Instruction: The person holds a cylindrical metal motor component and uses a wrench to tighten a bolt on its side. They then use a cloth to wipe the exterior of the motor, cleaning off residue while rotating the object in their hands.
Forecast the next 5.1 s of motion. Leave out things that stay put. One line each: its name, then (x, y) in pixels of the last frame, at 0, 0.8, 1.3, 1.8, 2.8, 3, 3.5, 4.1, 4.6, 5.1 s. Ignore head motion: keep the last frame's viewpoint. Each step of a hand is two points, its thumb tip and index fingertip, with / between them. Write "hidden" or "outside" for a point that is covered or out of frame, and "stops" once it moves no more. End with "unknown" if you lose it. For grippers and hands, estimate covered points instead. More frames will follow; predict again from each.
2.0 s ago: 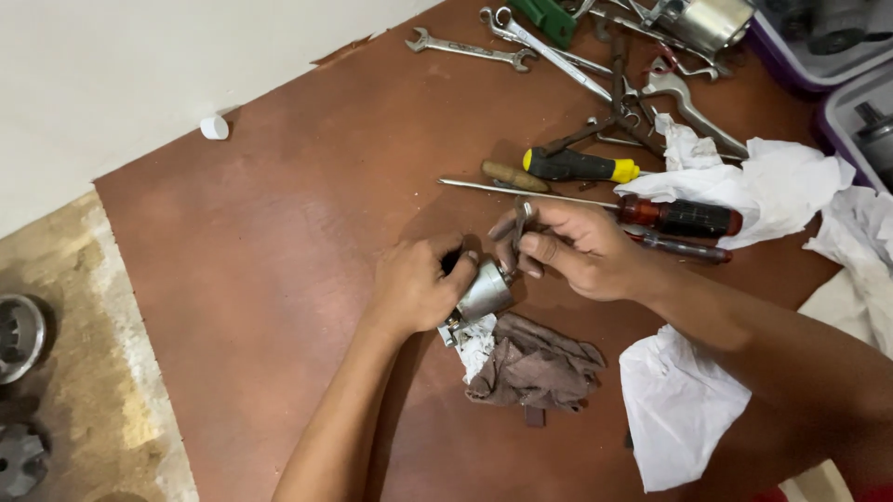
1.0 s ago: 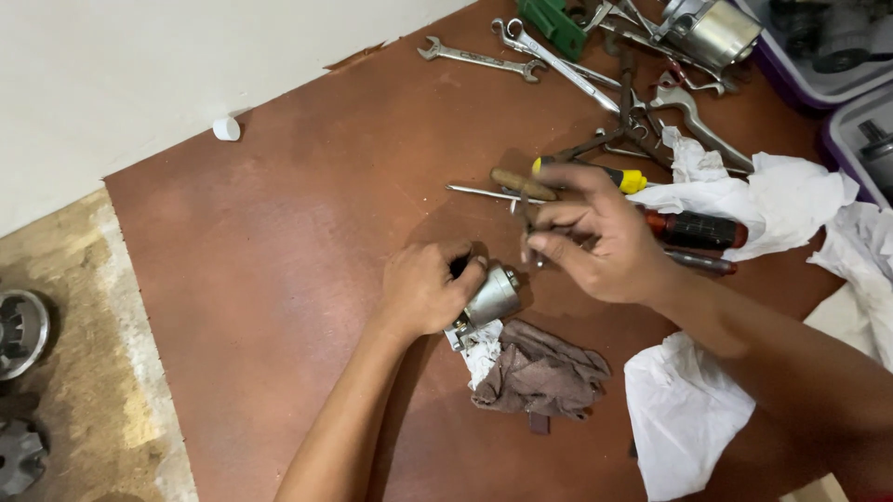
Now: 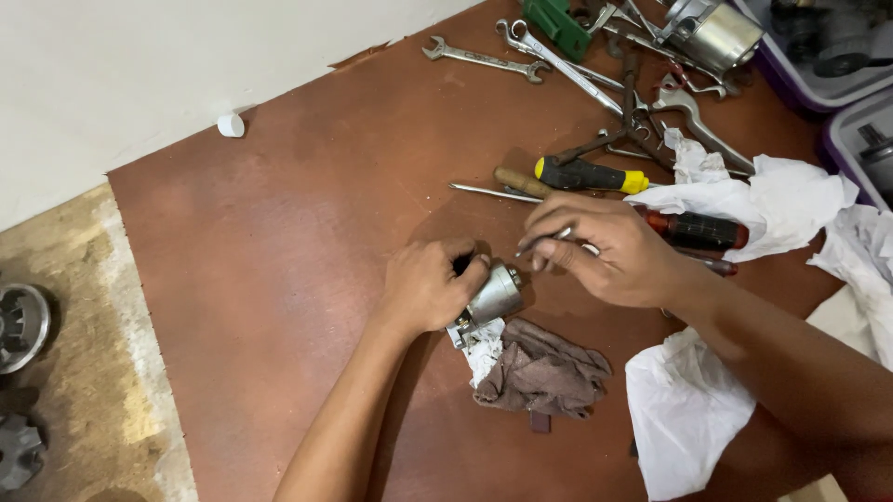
small steel wrench: (558, 241) (548, 268) (536, 288) (526, 244) (531, 291) (524, 330) (517, 239) (539, 320) (528, 245) (558, 314)
left hand: (486, 267)/(466, 286) (483, 265)/(463, 284) (483, 265)/(465, 283) (481, 268)/(460, 285) (491, 275)/(469, 288) (490, 271)/(468, 286) (490, 278)/(464, 290) (495, 276)/(470, 289) (498, 275)/(467, 291) (504, 278)/(470, 289)
right hand: (546, 240)/(526, 248) (539, 274)/(519, 273) (536, 288)/(510, 279) (526, 259)/(510, 245) (530, 296)/(509, 285) (522, 326)/(519, 327) (518, 254)/(503, 240) (545, 314)/(526, 307) (530, 258)/(521, 249) (537, 314)/(524, 306)

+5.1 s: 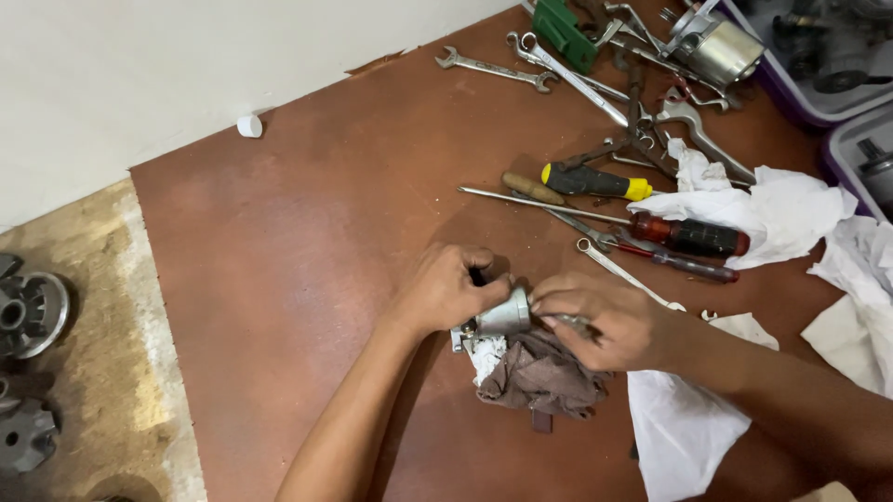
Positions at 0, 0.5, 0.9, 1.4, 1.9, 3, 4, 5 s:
small steel wrench: (565, 319) (559, 293) (564, 272) (545, 342) (564, 311) (551, 251) (540, 339) (540, 257)
left hand: (512, 286)/(478, 295) (510, 281)/(477, 296) (509, 290)/(477, 301) (511, 288)/(481, 302) (511, 287)/(478, 302) (510, 291)/(480, 306) (510, 289)/(480, 305) (520, 334)/(508, 297)
right hand: (544, 319)/(532, 311) (533, 296)/(534, 279) (551, 288)/(549, 278) (547, 339)/(531, 329) (547, 310)/(540, 305) (548, 262)/(539, 254) (545, 325)/(529, 315) (537, 276)/(527, 261)

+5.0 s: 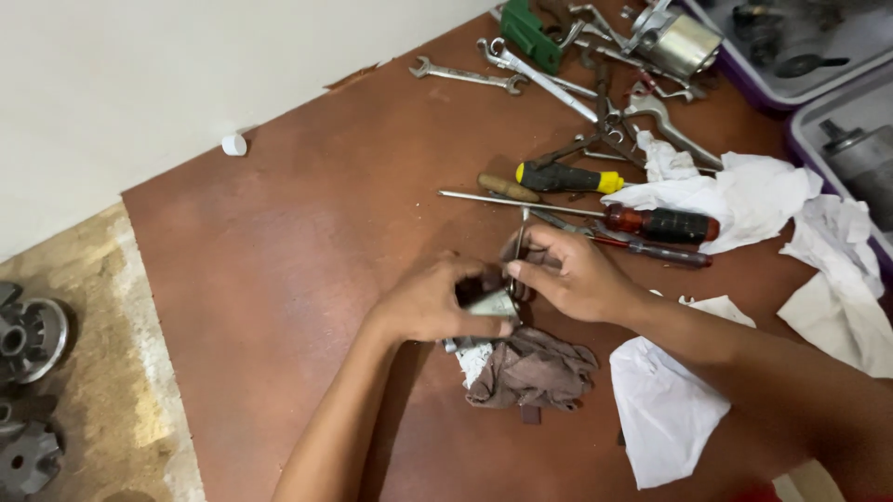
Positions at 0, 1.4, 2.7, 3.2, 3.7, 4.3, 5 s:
small steel wrench: (519, 252) (514, 280) (505, 249) (519, 257) (522, 307) (505, 271) (498, 252)
left hand: (501, 328)/(491, 294) (481, 345)/(479, 299) (488, 345)/(487, 296) (486, 344)/(489, 298) (487, 346)/(488, 305) (485, 347)/(483, 304) (488, 345)/(469, 276)
right hand: (518, 271)/(507, 258) (507, 295)/(528, 295) (503, 264)/(503, 257) (515, 278)/(512, 266) (525, 309)/(517, 302) (497, 287)/(521, 290) (489, 270)/(500, 267)

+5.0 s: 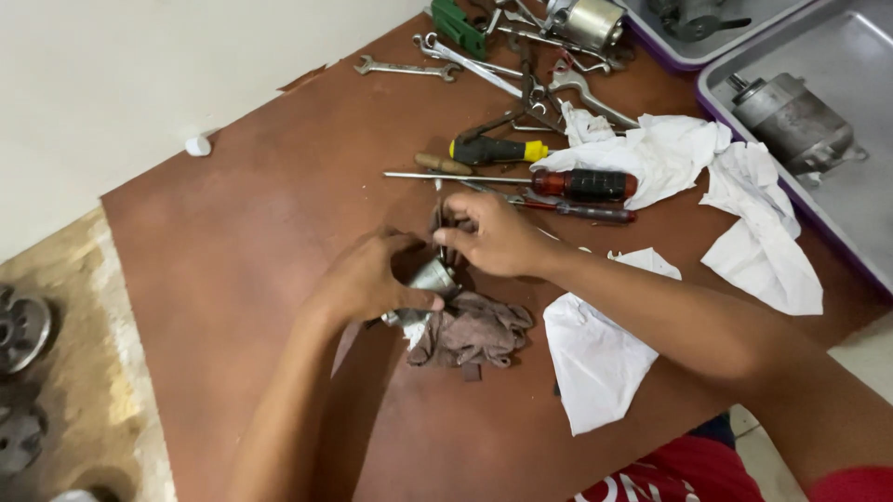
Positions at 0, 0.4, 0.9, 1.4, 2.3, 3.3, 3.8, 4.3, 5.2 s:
cylindrical silver motor: (427, 282) (428, 276) (412, 256) (407, 247) (406, 239) stops
small steel wrench: (441, 222) (452, 207) (460, 219) (459, 216) (453, 235) (445, 259) (446, 169) (448, 217) (458, 199)
left hand: (435, 308)/(422, 250) (444, 303)/(415, 254) (433, 287)/(412, 252) (427, 278)/(403, 236) (419, 275)/(405, 225) stops
right hand: (434, 239)/(445, 236) (448, 212)/(443, 205) (453, 235)/(445, 222) (450, 232)/(444, 215) (443, 241)/(438, 232) (451, 258)/(436, 252) (440, 178)/(432, 173) (432, 237)/(429, 230) (449, 213)/(446, 209)

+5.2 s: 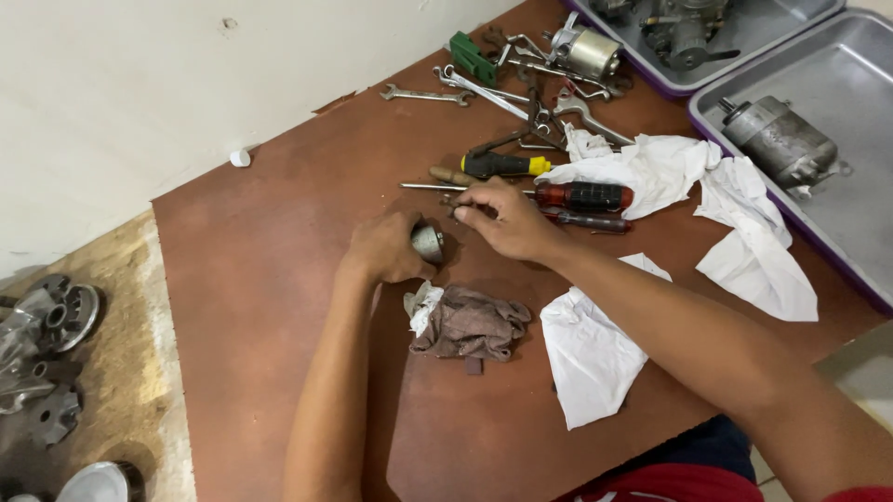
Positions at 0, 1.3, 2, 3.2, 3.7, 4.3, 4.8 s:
small steel wrench: (469, 204) (455, 228) (464, 236) (446, 201) (452, 176) (456, 221) (453, 221)
right hand: (461, 215)/(458, 213) (449, 233)/(443, 229) (452, 241)/(448, 237) (436, 219)/(431, 199) (442, 174)/(442, 168) (447, 235)/(451, 236) (448, 235)/(449, 238)

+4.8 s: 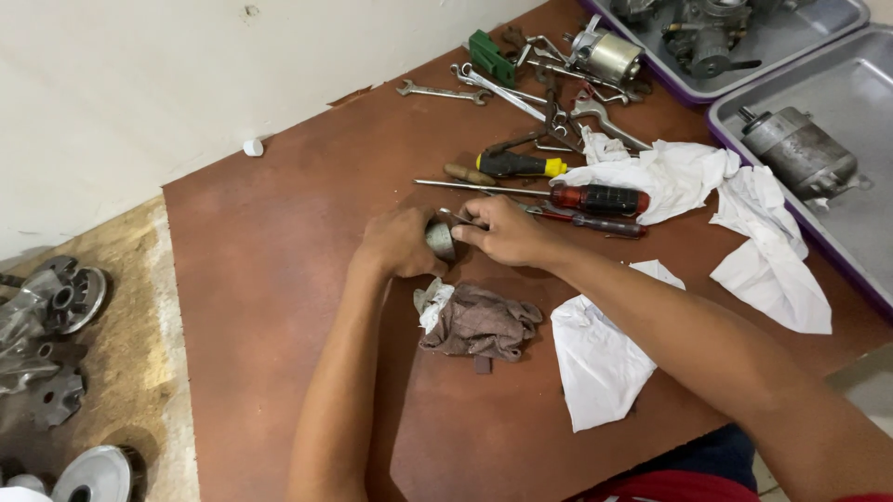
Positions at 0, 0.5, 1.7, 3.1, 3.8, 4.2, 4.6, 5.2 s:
small steel wrench: (465, 219) (489, 195) (459, 208) (458, 210) (469, 212) (470, 246) (452, 194) (467, 178)
right hand: (459, 233)/(460, 236) (478, 205)/(477, 209) (444, 209)/(438, 207) (448, 208)/(445, 206) (461, 215)/(453, 214) (463, 245)/(452, 236) (447, 184)/(442, 188) (459, 167)/(457, 172)

